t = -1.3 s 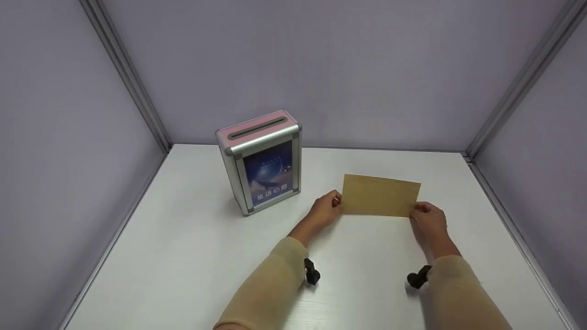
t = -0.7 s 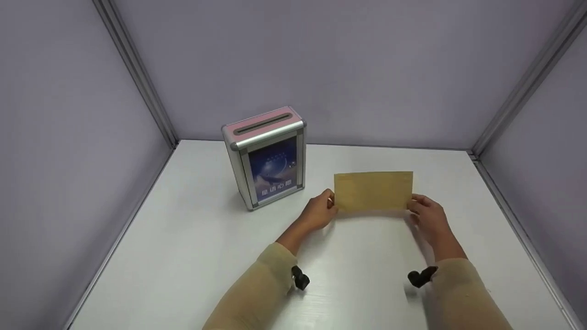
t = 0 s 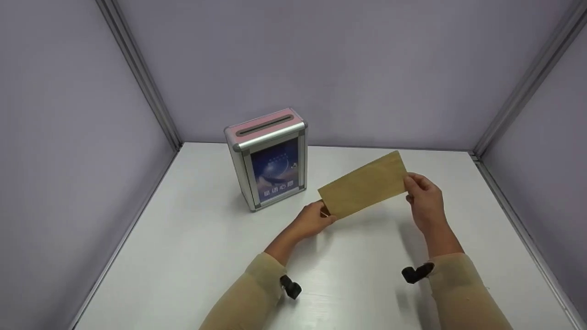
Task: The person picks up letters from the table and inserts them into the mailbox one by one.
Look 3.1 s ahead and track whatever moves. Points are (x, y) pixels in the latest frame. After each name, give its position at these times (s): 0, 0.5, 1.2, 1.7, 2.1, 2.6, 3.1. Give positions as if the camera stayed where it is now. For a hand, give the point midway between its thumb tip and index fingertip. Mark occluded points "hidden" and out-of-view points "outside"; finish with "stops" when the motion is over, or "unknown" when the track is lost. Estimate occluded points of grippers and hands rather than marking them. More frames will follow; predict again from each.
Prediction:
brown paper envelope: (364, 186) (359, 179) (357, 183) (341, 192) (331, 193) (325, 184) (318, 170)
left hand: (336, 212) (329, 203) (320, 197) (323, 191) (319, 183) (307, 175) (298, 165)
right hand: (403, 175) (398, 165) (390, 162) (367, 168) (354, 169) (345, 175) (338, 163)

